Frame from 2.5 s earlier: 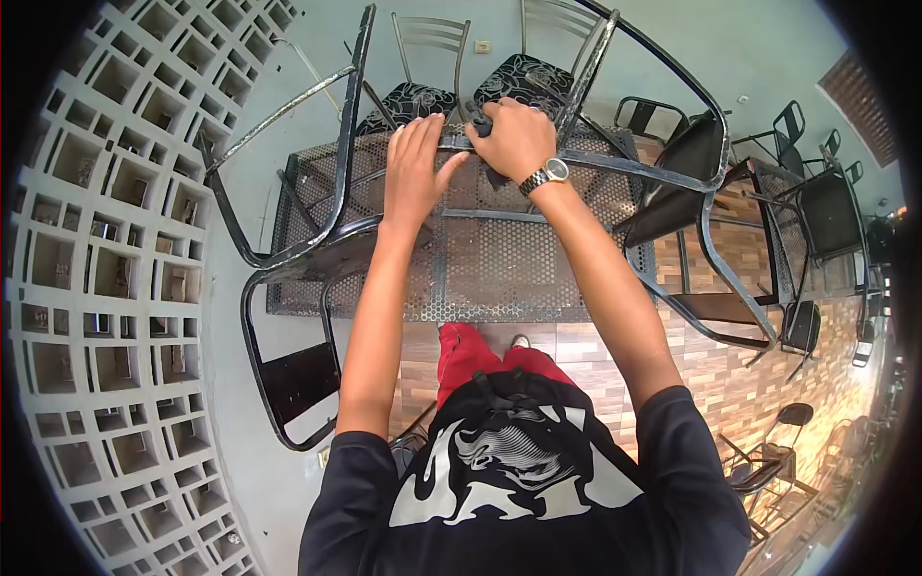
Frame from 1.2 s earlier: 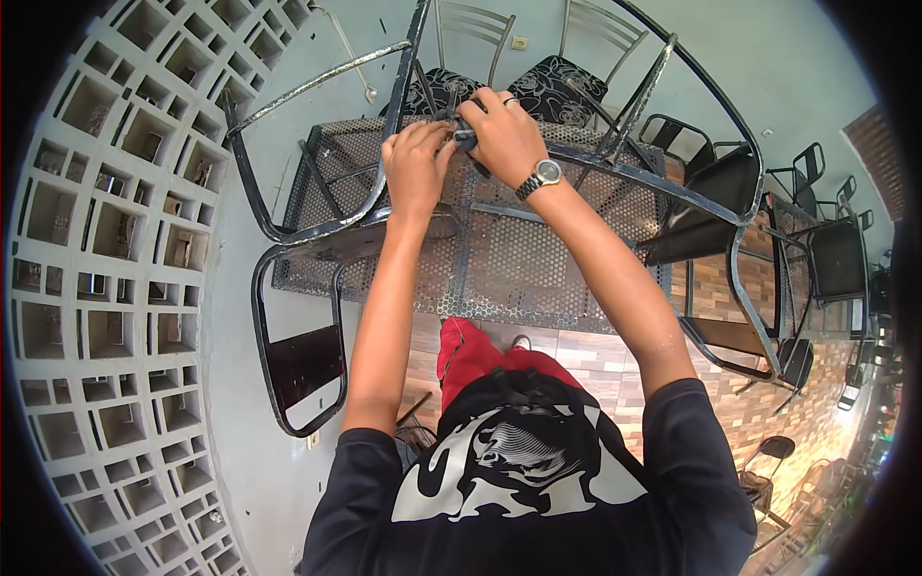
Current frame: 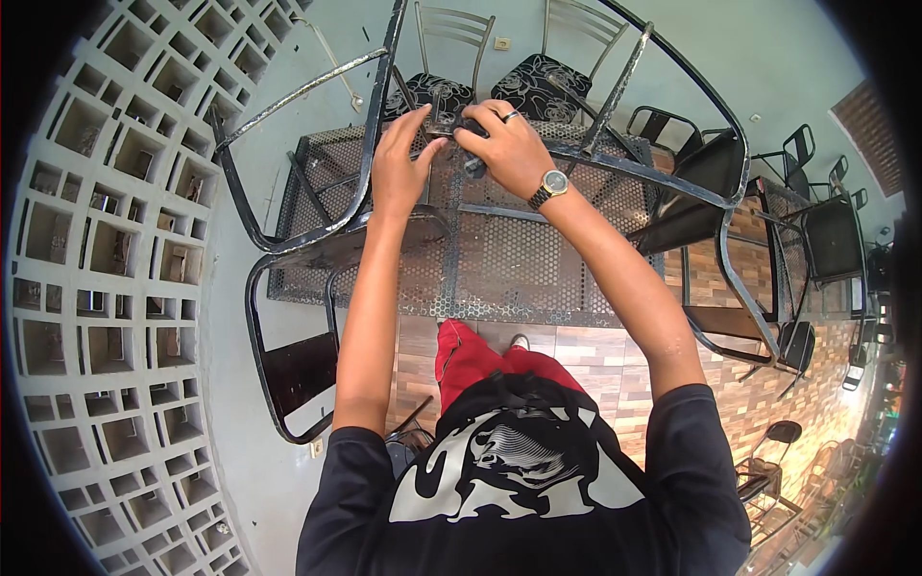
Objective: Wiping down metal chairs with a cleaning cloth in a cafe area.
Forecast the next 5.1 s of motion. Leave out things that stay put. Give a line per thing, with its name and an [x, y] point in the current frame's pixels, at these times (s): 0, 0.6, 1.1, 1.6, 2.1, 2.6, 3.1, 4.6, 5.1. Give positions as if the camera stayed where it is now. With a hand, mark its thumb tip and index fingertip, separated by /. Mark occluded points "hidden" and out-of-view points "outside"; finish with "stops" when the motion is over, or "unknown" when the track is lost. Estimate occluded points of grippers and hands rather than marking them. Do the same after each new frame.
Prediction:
dark grey cleaning cloth: [470, 141] [536, 148] [530, 144] [461, 128] [426, 126] [459, 125] [508, 125] [594, 116] [581, 132]
left hand: [438, 139]/[428, 107] [472, 137]/[477, 116] [461, 158]/[474, 105] [454, 152]/[445, 85] [440, 156]/[407, 92] [465, 154]/[444, 88] [505, 153]/[499, 85] [552, 127]/[549, 116] [536, 125]/[533, 124]
right hand: [480, 142]/[464, 132] [548, 163]/[530, 121] [541, 160]/[524, 117] [489, 150]/[465, 108] [442, 137]/[430, 105] [469, 145]/[458, 104] [513, 146]/[511, 110] [578, 112]/[587, 99] [567, 129]/[571, 112]

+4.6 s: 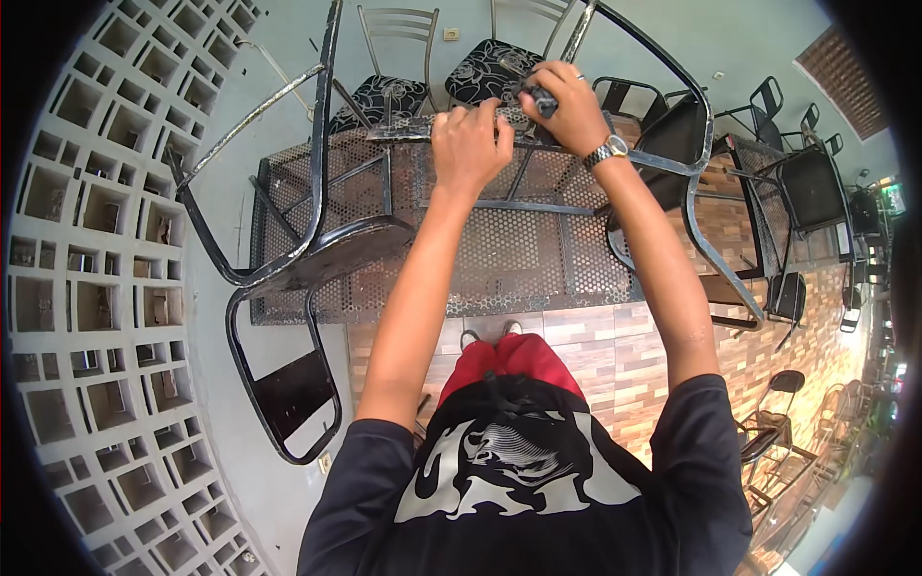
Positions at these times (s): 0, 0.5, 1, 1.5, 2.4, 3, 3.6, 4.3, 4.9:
dark grey cleaning cloth: [542, 99] [529, 118] [521, 118] [532, 83] [537, 61] [562, 26] [566, 5] [552, 34] [530, 68]
left hand: [500, 118]/[495, 107] [483, 118]/[481, 117] [473, 114]/[474, 107] [509, 74]/[495, 74] [537, 73]/[517, 87] [564, 35]/[544, 42] [565, 21]/[550, 31] [561, 54]/[538, 44] [541, 96]/[503, 44]
right hand: [524, 98]/[532, 83] [515, 118]/[517, 99] [513, 123]/[506, 104] [522, 83]/[522, 68] [535, 57]/[534, 44] [552, 27]/[551, 17] [561, 2]/outside [548, 39]/[546, 19] [526, 76]/[523, 52]

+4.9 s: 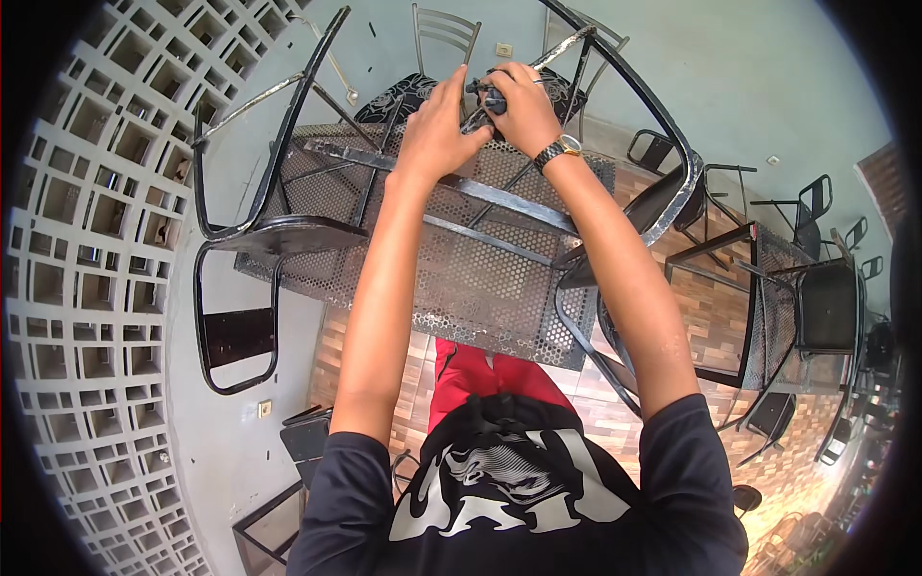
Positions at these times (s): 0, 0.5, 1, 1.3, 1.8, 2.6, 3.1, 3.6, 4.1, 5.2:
dark grey cleaning cloth: [491, 98] [452, 136] [451, 131] [475, 123] [521, 88] [575, 42] [576, 36] [556, 53] [513, 74] [458, 126]
left hand: [486, 130]/[459, 70] [460, 163]/[446, 98] [463, 155]/[436, 94] [483, 148]/[455, 88] [526, 118]/[492, 51] [559, 92]/[547, 47] [561, 87]/[547, 49] [550, 86]/[536, 56] [504, 114]/[482, 76] [471, 186]/[414, 113]
right hand: [487, 106]/[484, 81] [455, 148]/[446, 114] [454, 142]/[442, 108] [471, 133]/[460, 99] [510, 92]/[506, 67] [566, 41]/[570, 28] [568, 38]/[573, 23] [545, 50]/[551, 38] [506, 76]/[510, 61] [457, 130]/[448, 108]

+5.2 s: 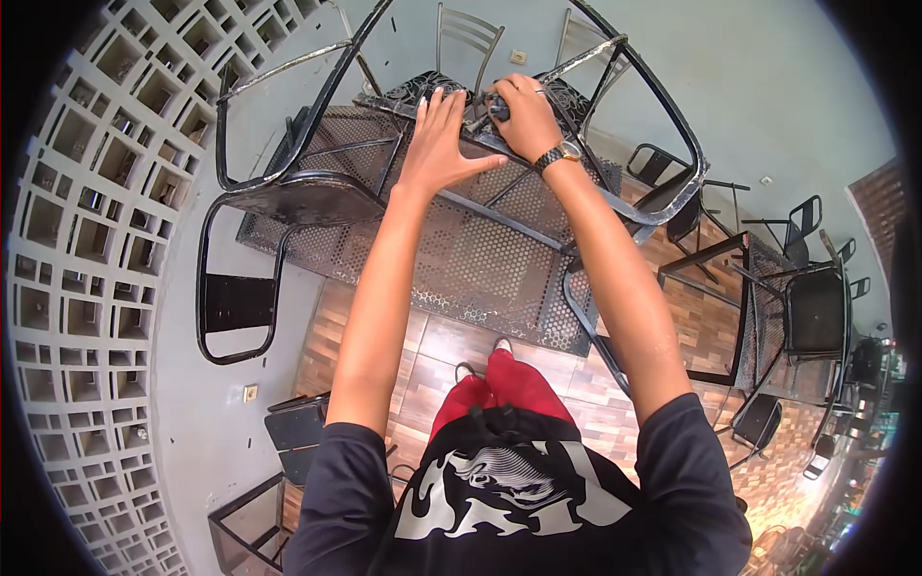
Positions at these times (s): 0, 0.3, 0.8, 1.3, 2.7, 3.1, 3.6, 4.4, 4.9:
dark grey cleaning cloth: [497, 108] [482, 119] [587, 128] [623, 177] [614, 193] [590, 204] [590, 211] [571, 202] [590, 214]
black metal chair with chipped paint: [628, 216] [628, 216] [628, 216] [633, 221] [609, 220] [613, 223] [618, 219] [628, 216] [628, 225]
left hand: [505, 162]/[458, 90] [499, 158]/[463, 89] [513, 148]/[485, 80] [607, 205]/[596, 176] [563, 169]/[561, 151] [563, 169]/[554, 154] [561, 172]/[551, 146] [550, 188]/[533, 160] [558, 184]/[538, 154]
right hand: [495, 112]/[491, 91] [480, 121]/[476, 102] [566, 118]/[576, 108] [610, 176]/[623, 157] [605, 200]/[615, 168] [592, 215]/[586, 187] [592, 224]/[589, 204] [577, 214]/[578, 185] [596, 203]/[586, 188]

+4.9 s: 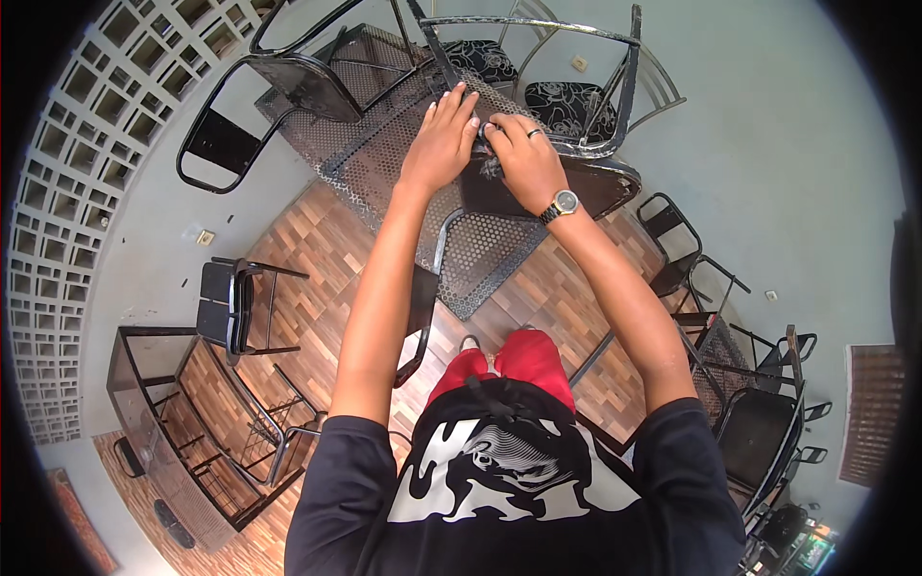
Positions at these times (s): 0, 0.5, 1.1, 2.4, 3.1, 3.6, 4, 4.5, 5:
dark grey cleaning cloth: [490, 156] [511, 165] [518, 167] [527, 171] [507, 166] [517, 166] [519, 168] [562, 167] [565, 168]
left hand: [474, 121]/[472, 93] [474, 122]/[472, 96] [471, 123]/[468, 95] [474, 126]/[473, 98] [475, 126]/[476, 99] [475, 126]/[473, 98] [471, 124]/[470, 96] [515, 125]/[513, 105] [508, 127]/[505, 124]
right hand: [501, 148]/[493, 129] [527, 169]/[507, 134] [531, 172]/[510, 136] [541, 178]/[517, 136] [524, 174]/[499, 131] [525, 177]/[512, 135] [531, 178]/[513, 133] [572, 183]/[559, 141] [575, 172]/[560, 139]

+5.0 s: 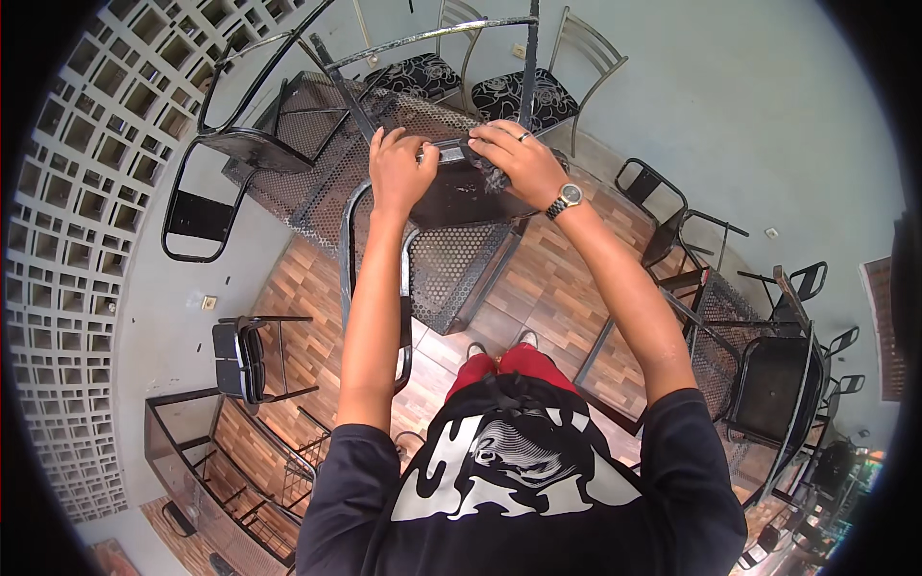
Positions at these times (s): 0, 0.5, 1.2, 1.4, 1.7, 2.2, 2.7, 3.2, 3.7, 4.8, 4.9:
dark grey cleaning cloth: [490, 168] [474, 174] [510, 140] [508, 137] [512, 150] [489, 153] [510, 137] [464, 165] [462, 161] [466, 153] [466, 151]
black metal chair with chipped paint: [461, 187] [465, 188] [475, 184] [475, 183] [472, 186] [470, 186] [467, 186] [438, 190] [417, 192] stops
left hand: [428, 144]/[428, 141] [438, 141]/[437, 143] [446, 136]/[437, 136] [445, 135]/[438, 135] [441, 138]/[434, 138] [444, 138]/[437, 138] [447, 141]/[434, 152] [410, 152]/[398, 162] [429, 151]/[417, 160] [430, 148]/[425, 154] [431, 148]/[425, 153]
right hand: [503, 168]/[475, 142] [492, 174]/[462, 145] [507, 133]/[498, 115] [506, 130]/[499, 109] [529, 152]/[494, 128] [499, 158]/[483, 130] [500, 131]/[504, 116] [462, 175]/[462, 145] [465, 149]/[455, 131] [479, 172]/[465, 143] [480, 169]/[466, 139]

